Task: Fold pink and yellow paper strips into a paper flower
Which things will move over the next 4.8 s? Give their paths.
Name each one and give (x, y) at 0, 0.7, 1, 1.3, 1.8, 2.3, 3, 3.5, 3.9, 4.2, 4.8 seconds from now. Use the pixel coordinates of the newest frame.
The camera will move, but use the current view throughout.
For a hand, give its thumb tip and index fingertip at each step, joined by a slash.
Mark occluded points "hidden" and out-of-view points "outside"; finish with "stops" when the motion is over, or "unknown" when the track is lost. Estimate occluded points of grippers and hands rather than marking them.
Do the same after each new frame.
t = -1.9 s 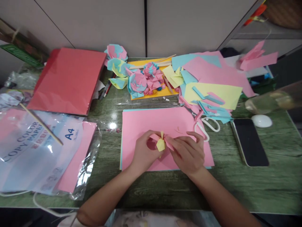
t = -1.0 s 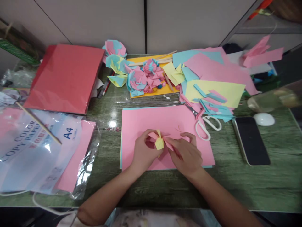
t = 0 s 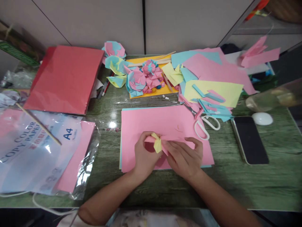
right hand: (169, 147)/(165, 143) (172, 147)/(167, 145) (171, 147)/(167, 145) (176, 144)/(169, 142) (173, 144)/(167, 139) (169, 145)/(166, 141) (168, 149)/(167, 146) (168, 149)/(169, 153) (168, 150)/(168, 155) (168, 150)/(167, 149) (169, 141)/(167, 139)

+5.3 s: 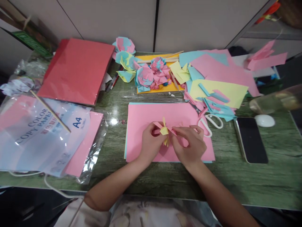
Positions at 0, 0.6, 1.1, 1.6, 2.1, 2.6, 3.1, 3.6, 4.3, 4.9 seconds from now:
right hand: (174, 132)/(174, 130) (174, 132)/(172, 128) (174, 134)/(171, 132) (174, 132)/(173, 127) (172, 133)/(174, 128) (172, 134)/(175, 132) (173, 134)/(176, 131) (172, 134)/(171, 131) (171, 135)/(174, 139) (174, 136)/(172, 136)

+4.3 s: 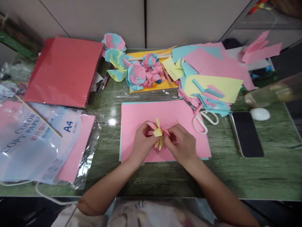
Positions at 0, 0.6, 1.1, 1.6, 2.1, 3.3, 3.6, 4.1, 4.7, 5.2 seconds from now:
right hand: (165, 135)/(168, 139) (167, 136)/(166, 136) (167, 138)/(168, 140) (168, 136)/(167, 136) (168, 141)/(167, 140) (167, 144)/(165, 139) (167, 144)/(164, 142) (167, 138)/(167, 134) (171, 141)/(164, 139) (168, 141)/(166, 132)

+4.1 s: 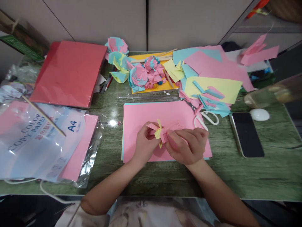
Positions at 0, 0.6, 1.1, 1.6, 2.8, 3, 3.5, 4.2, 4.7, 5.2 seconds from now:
pink and yellow paper flower: (160, 133) (161, 135) (159, 131) (164, 130) (166, 144) (166, 141) (166, 138) stops
left hand: (164, 136)/(160, 132) (164, 137)/(160, 134) (159, 132)/(155, 128) (165, 140)/(166, 125) (167, 140)/(166, 136) (166, 136)/(164, 134) (165, 134)/(159, 133) (167, 136)/(163, 134) (164, 141)/(166, 137) (164, 142)/(168, 138)
right hand: (168, 137)/(168, 133) (173, 140)/(166, 138) (169, 140)/(168, 131) (175, 128)/(175, 127) (168, 137)/(166, 132) (171, 135)/(165, 131) (170, 135)/(164, 128) (169, 135)/(167, 133) (172, 138)/(171, 136) (172, 139)/(171, 136)

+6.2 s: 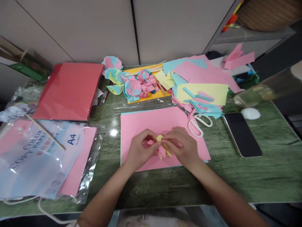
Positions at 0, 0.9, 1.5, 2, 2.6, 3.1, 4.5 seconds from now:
pink and yellow paper flower: (162, 146) (164, 148) (164, 148) (163, 155) (162, 152) (162, 151) (162, 168)
left hand: (160, 143)/(157, 141) (162, 147)/(161, 143) (161, 149)/(161, 145) (163, 153)/(156, 152) (163, 148)/(156, 144) (163, 147)/(158, 144) (160, 161)/(158, 156)
right hand: (164, 140)/(164, 140) (166, 146)/(165, 147) (168, 148)/(166, 149) (165, 151)/(165, 151) (161, 144)/(164, 144) (162, 144)/(164, 144) (166, 162)/(165, 157)

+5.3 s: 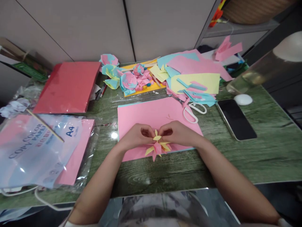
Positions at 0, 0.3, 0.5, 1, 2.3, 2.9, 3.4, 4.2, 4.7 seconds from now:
pink and yellow paper flower: (158, 146) (158, 148) (158, 148) (156, 146) (157, 124) (154, 124) (153, 125) (156, 124) (155, 126)
left hand: (156, 142)/(154, 140) (156, 143)/(155, 142) (157, 142)/(154, 142) (156, 141)/(155, 141) (154, 129)/(152, 114) (157, 129)/(149, 119) (155, 130)/(147, 115) (158, 130)/(145, 113) (155, 131)/(148, 113)
right hand: (161, 140)/(161, 143) (162, 142)/(166, 145) (161, 143)/(167, 145) (160, 140)/(163, 144) (162, 121)/(164, 126) (161, 123)/(165, 119) (162, 122)/(164, 120) (165, 121)/(167, 124) (162, 124)/(164, 126)

